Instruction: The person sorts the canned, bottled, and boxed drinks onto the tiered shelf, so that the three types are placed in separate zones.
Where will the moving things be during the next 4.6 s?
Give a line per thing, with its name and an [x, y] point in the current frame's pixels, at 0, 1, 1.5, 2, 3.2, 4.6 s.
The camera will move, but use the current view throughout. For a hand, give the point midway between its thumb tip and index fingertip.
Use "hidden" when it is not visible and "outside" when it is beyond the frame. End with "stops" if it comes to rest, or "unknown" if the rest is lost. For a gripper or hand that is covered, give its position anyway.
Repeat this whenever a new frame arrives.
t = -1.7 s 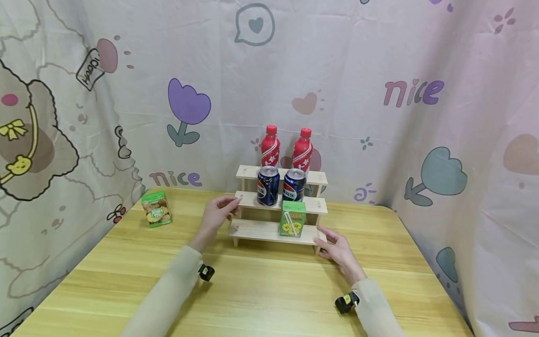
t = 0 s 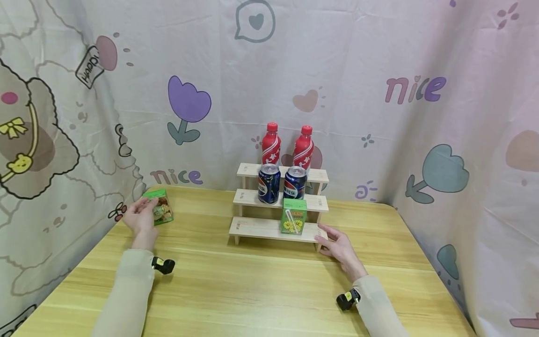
green juice box: [158, 207] [160, 208] [162, 209] [174, 207] [199, 205] [230, 207]
left hand: [140, 197] [141, 195] [144, 199] [156, 196] [184, 192] [217, 196]

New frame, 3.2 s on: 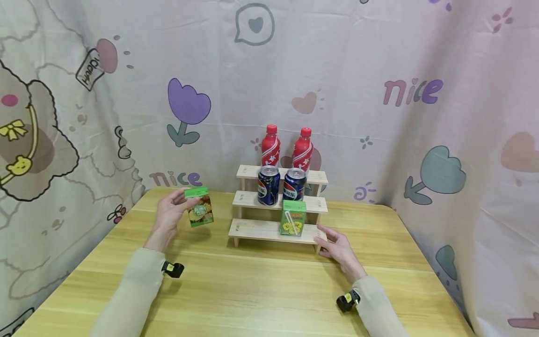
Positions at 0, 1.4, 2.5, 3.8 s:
green juice box: [199, 207] [230, 208] [254, 212] [266, 216]
left hand: [184, 193] [217, 198] [244, 203] [257, 204]

